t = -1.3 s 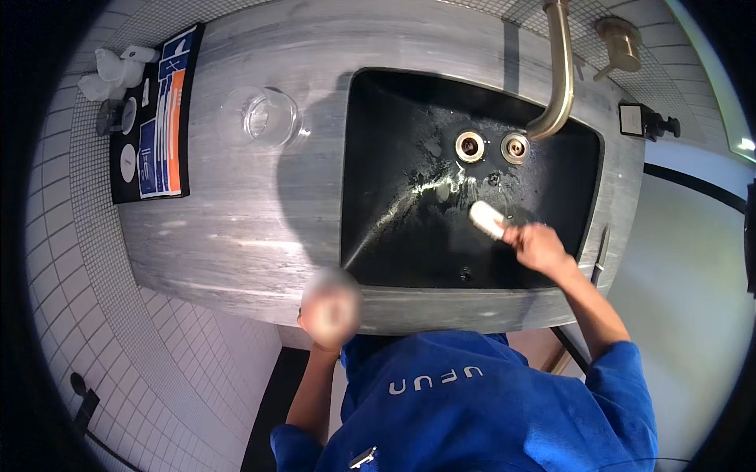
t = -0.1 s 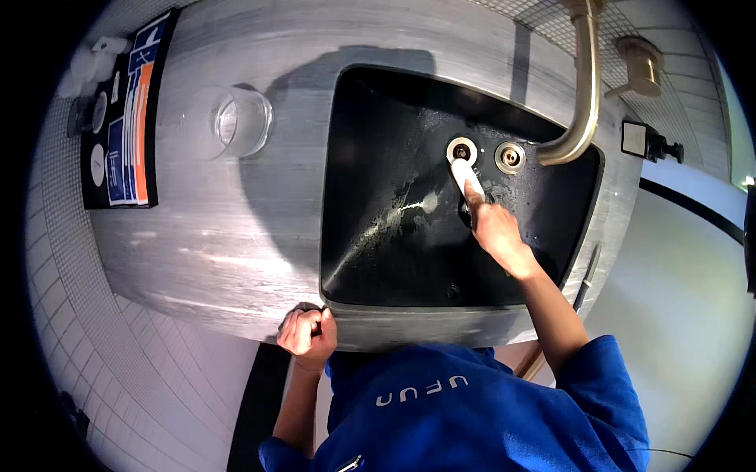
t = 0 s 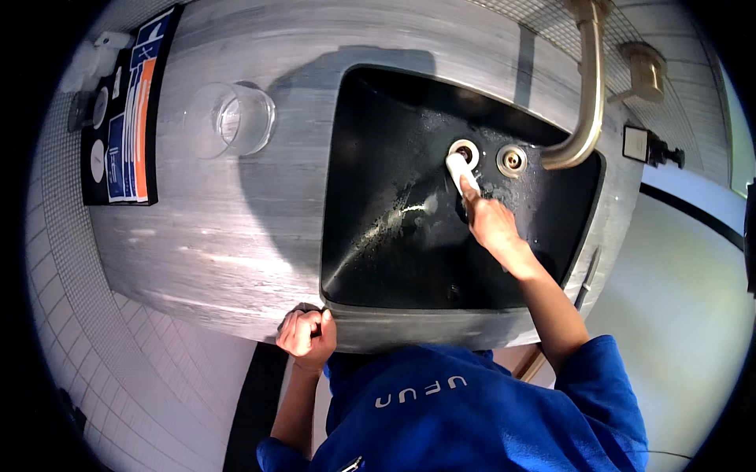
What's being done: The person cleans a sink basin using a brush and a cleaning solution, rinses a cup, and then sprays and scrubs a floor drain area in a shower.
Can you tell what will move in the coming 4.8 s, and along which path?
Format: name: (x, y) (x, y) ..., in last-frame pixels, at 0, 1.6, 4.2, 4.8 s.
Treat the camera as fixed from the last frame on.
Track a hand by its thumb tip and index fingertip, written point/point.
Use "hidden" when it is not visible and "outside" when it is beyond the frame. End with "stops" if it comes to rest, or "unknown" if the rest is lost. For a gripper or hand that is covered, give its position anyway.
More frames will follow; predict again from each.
white scrub brush: (470, 194) (493, 193) (524, 226) (523, 189)
left hand: (323, 305)/(319, 322) (320, 313)/(317, 322) (495, 166)/(504, 145) (497, 169)/(507, 148)
right hand: (481, 203)/(470, 172) (489, 193)/(482, 169) (515, 223)/(518, 203) (517, 186)/(516, 168)

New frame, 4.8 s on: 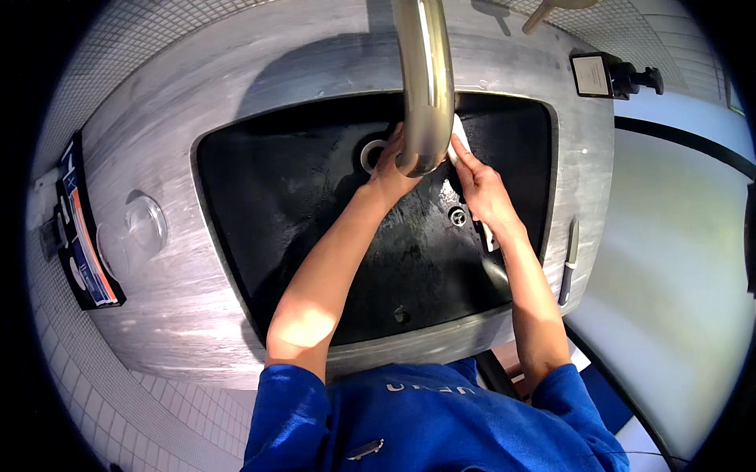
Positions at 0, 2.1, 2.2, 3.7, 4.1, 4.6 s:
white scrub brush: (470, 172) (487, 213) (481, 211) (457, 211) (459, 202) (468, 229)
round metal drain stopper: hidden hidden hidden (429, 154) (429, 151) (433, 176)
left hand: (435, 158)/(438, 131) (436, 168)/(425, 127) (439, 166)/(427, 131) (435, 171)/(428, 135) (428, 164)/(426, 138) (430, 229)/(426, 198)
right hand: (461, 172)/(457, 150) (484, 207)/(486, 181) (477, 204)/(477, 179) (452, 184)/(446, 161) (452, 196)/(447, 173) (456, 234)/(459, 200)

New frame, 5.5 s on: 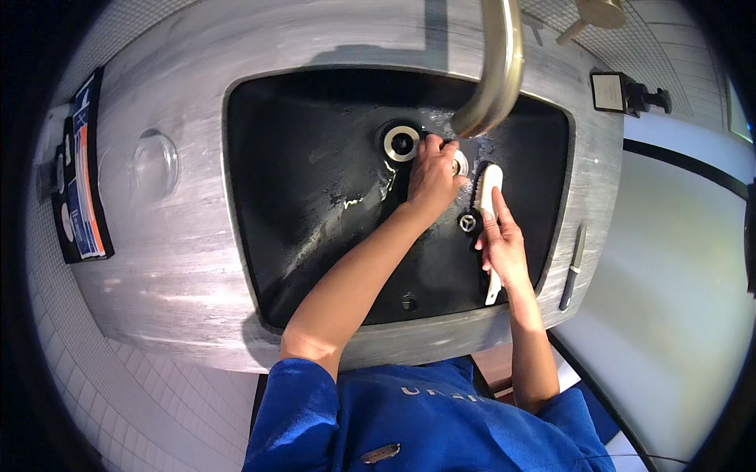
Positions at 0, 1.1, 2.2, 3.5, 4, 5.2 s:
white scrub brush: (490, 222) (484, 186) (505, 252) (422, 148) stops
small knife with grey handle: (574, 268) (574, 268) (574, 268) (581, 255) (438, 283) (436, 285)
left hand: (461, 181)/(454, 145) (456, 180)/(452, 158) (426, 194)/(420, 170) (374, 265)/(371, 241) (416, 265)/(420, 252) (433, 279)/(425, 277)
right hand: (485, 214)/(494, 189) (479, 194)/(479, 167) (498, 260)/(492, 238) (576, 261)/(581, 259) (440, 283)/(456, 280) (439, 285)/(462, 281)

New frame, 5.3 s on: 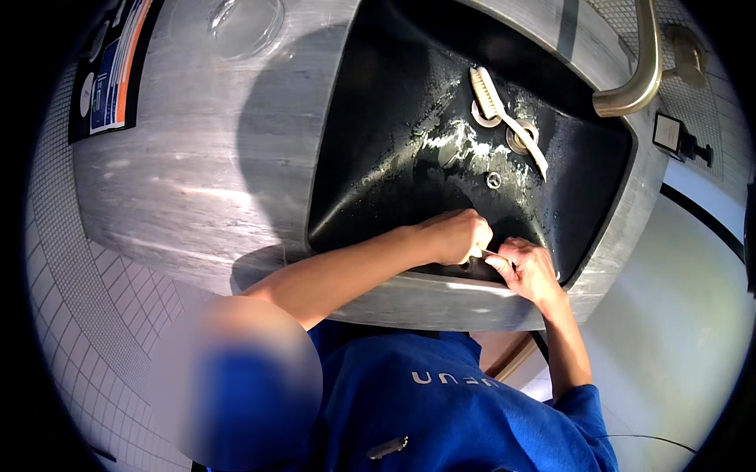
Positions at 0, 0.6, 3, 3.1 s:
small knife with grey handle: (489, 254) (486, 251) (489, 269) (489, 268)
left hand: (474, 253)/(470, 249) (476, 248)/(466, 245) (472, 272)/(464, 265) (471, 273)/(464, 267)

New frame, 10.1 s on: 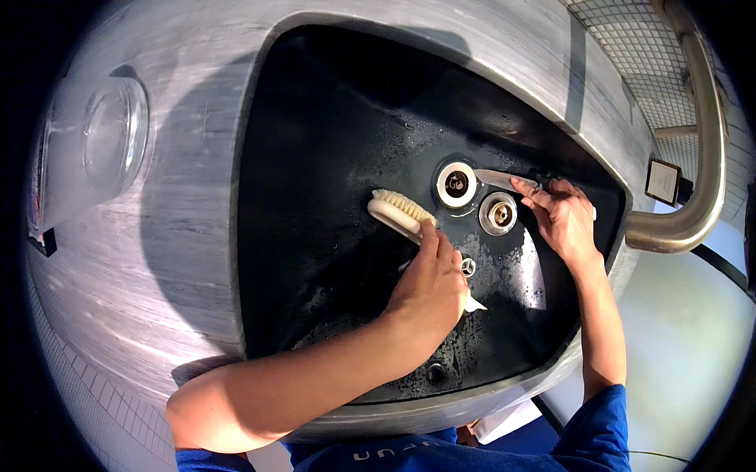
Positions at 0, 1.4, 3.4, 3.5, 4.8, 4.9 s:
small knife with grey handle: (526, 186) (521, 180) (497, 221) (494, 232) (448, 278) (448, 278)
left hand: (444, 286)/(445, 264) (448, 285)/(448, 263) (446, 289)/(447, 267) (447, 288)/(447, 266) (431, 280)/(444, 256) (431, 276)/(444, 253)
right hand: (527, 201)/(517, 182) (524, 195)/(512, 172) (506, 234)/(502, 214) (500, 244)/(497, 225) (651, 116)/(656, 122) (651, 115)/(657, 121)

